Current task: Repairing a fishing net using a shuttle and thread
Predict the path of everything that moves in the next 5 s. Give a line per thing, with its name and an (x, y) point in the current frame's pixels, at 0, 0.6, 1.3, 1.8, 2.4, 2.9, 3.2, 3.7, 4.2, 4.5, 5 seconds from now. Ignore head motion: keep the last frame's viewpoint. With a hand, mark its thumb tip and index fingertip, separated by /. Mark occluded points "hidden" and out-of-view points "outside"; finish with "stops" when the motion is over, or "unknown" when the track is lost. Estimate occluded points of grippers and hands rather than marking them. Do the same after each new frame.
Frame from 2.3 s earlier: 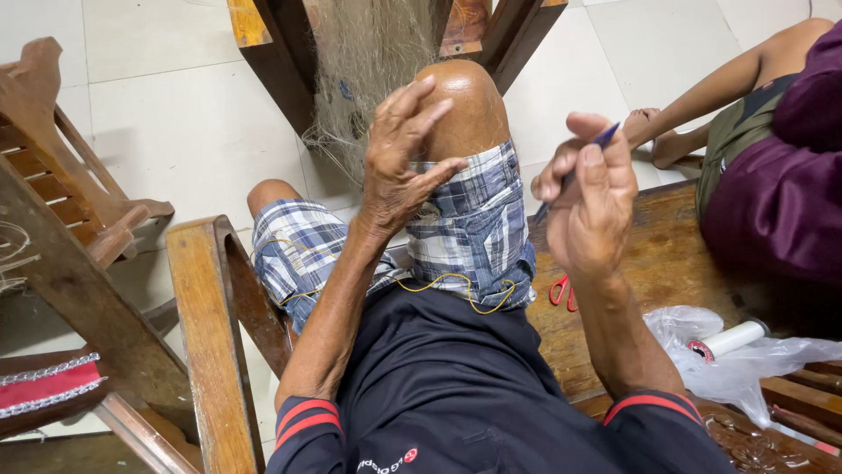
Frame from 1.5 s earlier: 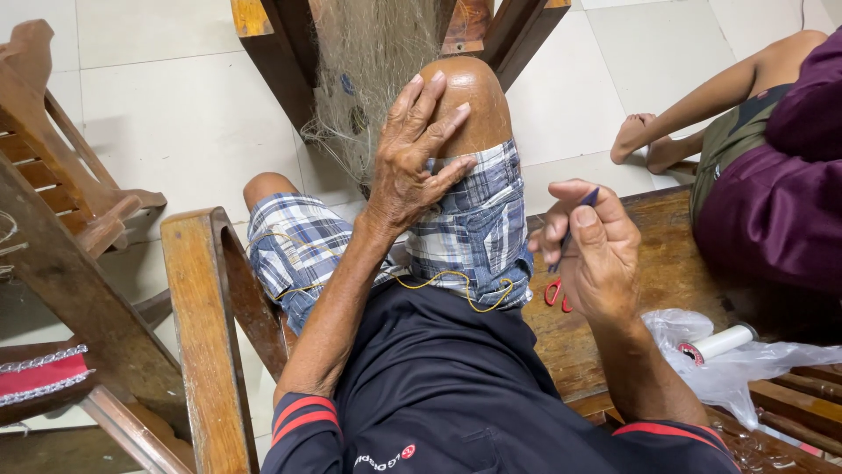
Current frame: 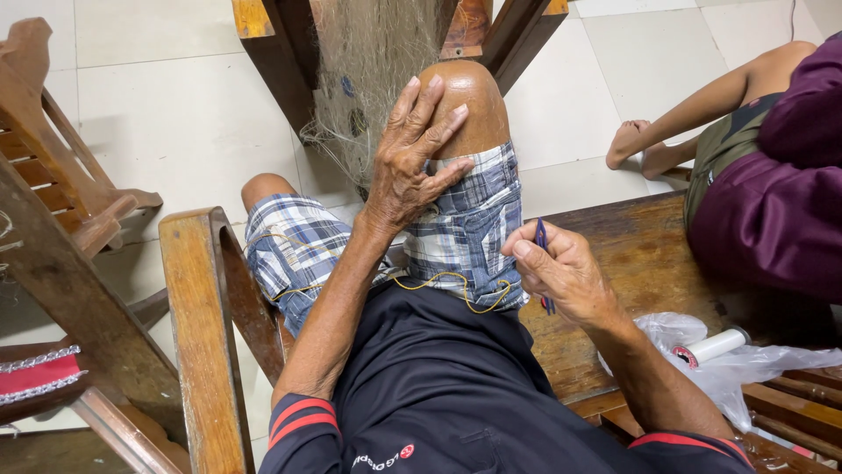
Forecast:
blue netting shuttle: (545, 263) (537, 262) (523, 253) (531, 249) (538, 250) (524, 222) (498, 224) (496, 225) (526, 214) (608, 221) (585, 188)
left hand: (470, 155)/(463, 110) (470, 165)/(458, 113) (468, 153)/(472, 149) (467, 145)/(462, 146) (458, 146)/(453, 146) (441, 148)/(438, 143) (435, 152)/(432, 148) (433, 155)/(434, 153) (441, 153)/(441, 151) (454, 161)/(445, 135) (468, 178)/(421, 103)
right hand: (517, 245)/(506, 254) (510, 247)/(500, 254) (497, 249)/(486, 256) (509, 246)/(493, 259) (513, 242)/(503, 261) (501, 220)/(493, 204) (468, 229)/(475, 199) (478, 219)/(474, 215) (526, 216)/(516, 202) (630, 208)/(605, 189) (603, 163)/(583, 163)

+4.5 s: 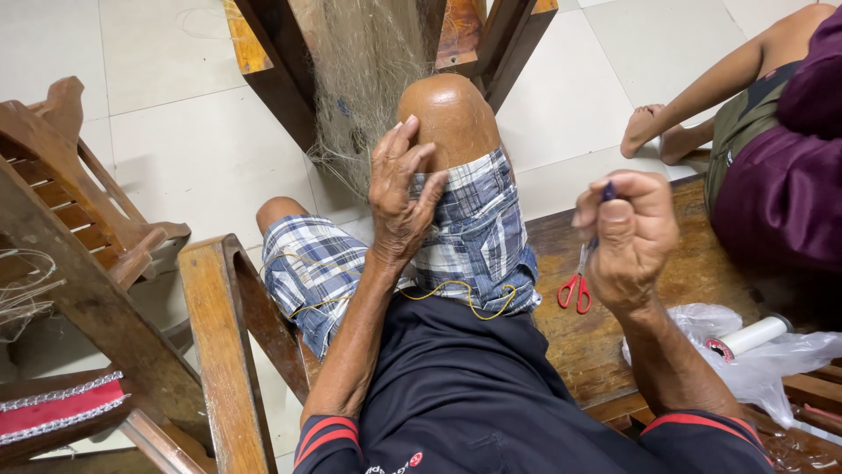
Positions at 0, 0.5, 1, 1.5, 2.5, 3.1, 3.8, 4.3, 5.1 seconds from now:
blue netting shuttle: (601, 217) (578, 185) (531, 153) (490, 123) (470, 130) (452, 126) (433, 136) (444, 111) (478, 230)
left hand: (445, 170)/(434, 146) (463, 185)/(408, 117) (463, 200)/(395, 115) (462, 200)/(378, 118) (461, 198)/(372, 119) (460, 198)/(373, 118) (462, 201)/(379, 114) (462, 201)/(386, 109) (464, 201)/(389, 109)
right hand: (621, 202)/(596, 185) (593, 159)/(574, 159) (519, 146)/(511, 137) (495, 118)/(486, 112) (478, 125)/(463, 123) (451, 114)/(449, 119) (431, 137)/(420, 129) (431, 113)/(420, 100) (496, 200)/(480, 197)

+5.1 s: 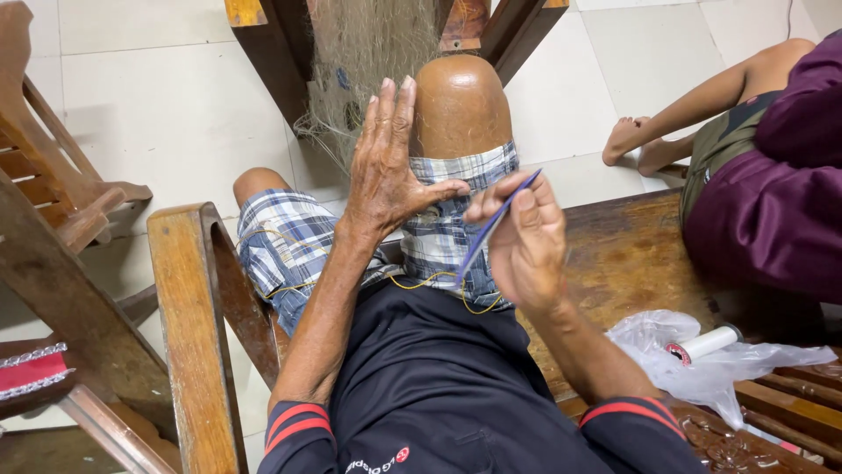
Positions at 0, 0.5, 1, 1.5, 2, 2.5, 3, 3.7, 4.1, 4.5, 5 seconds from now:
blue netting shuttle: (497, 224) (526, 182) (541, 158) (534, 168) (515, 196) (491, 223) (487, 224) (527, 192) (512, 174) (504, 161) (490, 151)
left hand: (473, 192)/(408, 85) (469, 193)/(410, 91) (461, 207)/(409, 100) (466, 202)/(413, 94) (437, 175)/(431, 162) (469, 160)/(468, 168) (485, 165)/(487, 183) (463, 161)/(463, 182) stops
right hand: (521, 195)/(503, 191) (548, 149)/(529, 147) (566, 125)/(549, 122) (564, 134)/(540, 130) (540, 165)/(519, 160) (508, 196)/(488, 189) (505, 199)/(486, 195) (559, 169)/(541, 159) (513, 157)/(499, 152) (494, 160)/(503, 152) (481, 155)/(491, 146)

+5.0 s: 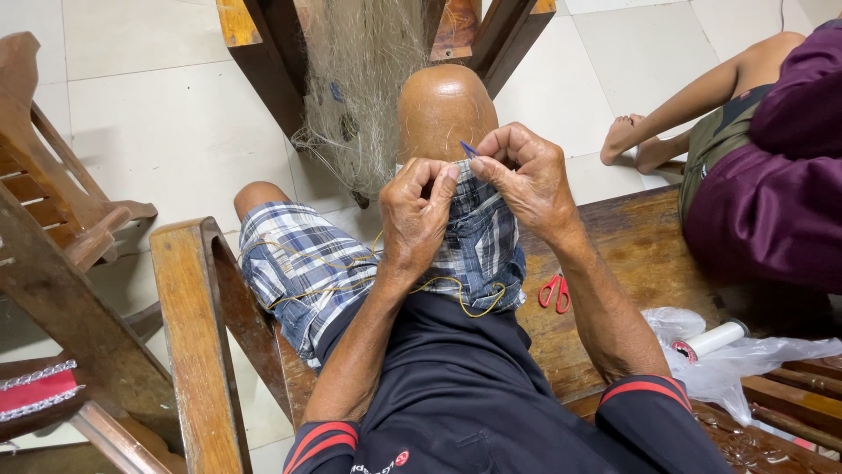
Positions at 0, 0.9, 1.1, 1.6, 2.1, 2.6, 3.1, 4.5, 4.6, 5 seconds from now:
blue netting shuttle: (479, 158) (479, 151) (487, 129) (492, 82) (485, 81) (502, 81) (523, 86) (527, 138) (529, 131) (511, 101)
left hand: (453, 165)/(451, 184) (451, 154)/(453, 174) (452, 157)/(448, 181) (452, 159)/(441, 162) (458, 156)/(445, 148) (463, 150)/(464, 147) (438, 164)/(440, 164) (455, 164)/(453, 169) (463, 163)/(456, 166) (482, 150)/(465, 116)
right hand: (470, 162)/(480, 153) (470, 119)/(477, 118) (489, 93)/(501, 106) (512, 37)/(498, 43) (501, 28)/(486, 37) (522, 22)/(507, 35) (551, 37)/(534, 46) (553, 102)/(543, 103) (555, 93)/(545, 96) (531, 59)/(528, 61)

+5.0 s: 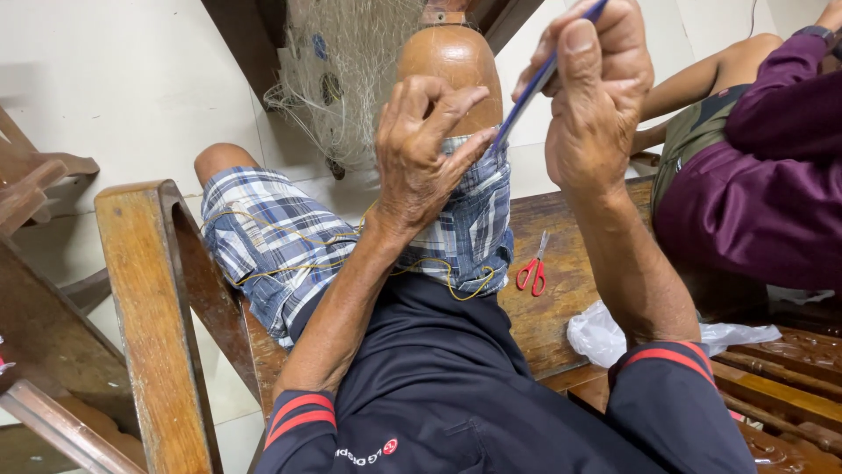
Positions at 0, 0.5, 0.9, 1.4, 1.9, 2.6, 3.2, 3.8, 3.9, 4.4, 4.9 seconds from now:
blue netting shuttle: (545, 72) (567, 52) (579, 47) (602, 70) (626, 81) (672, 73) (600, 89) (560, 111) (565, 113) (579, 100) (576, 107)
left hand: (495, 126)/(482, 86) (479, 112)/(473, 115) (478, 110)/(474, 116) (480, 111)/(475, 115) (483, 110)/(475, 119) (472, 111)/(465, 120) (479, 110)/(470, 120) (487, 109)/(473, 118) (487, 110)/(474, 118) (481, 109)/(471, 118) (480, 106)/(470, 120)
right hand: (577, 25)/(567, 28) (599, 31)/(593, 16) (639, 20)/(628, 12) outside/(610, 32) (680, 11)/(637, 28) outside/(685, 11) (596, 100)/(571, 101) (546, 122)/(544, 117) (544, 127)/(542, 115) (560, 115)/(573, 120) (560, 120)/(570, 122)

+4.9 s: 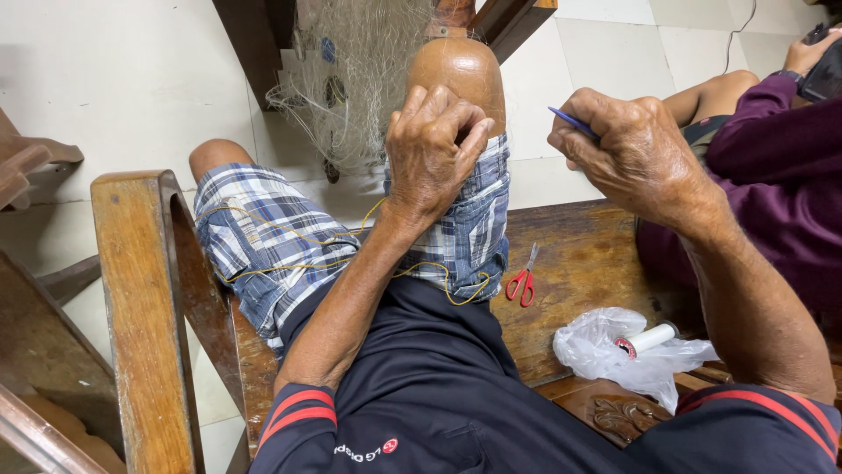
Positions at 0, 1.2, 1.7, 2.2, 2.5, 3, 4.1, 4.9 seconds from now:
blue netting shuttle: (578, 124) (573, 119) (586, 116) (592, 111) (619, 115) (629, 139) (727, 140) (780, 199)
left hand: (487, 118)/(476, 130) (474, 126)/(466, 128) (480, 151)/(439, 85) (483, 181)/(422, 66) (493, 186)/(423, 65) (496, 218)/(432, 114) (488, 246)/(430, 155) (474, 220)/(430, 155)
right hand: (562, 135)/(572, 137) (553, 121)/(565, 120) (563, 112)/(562, 116) (570, 104)/(560, 105) (594, 107)/(587, 94) (606, 125)/(602, 114) (735, 125)/(695, 88) (818, 208)/(781, 170)

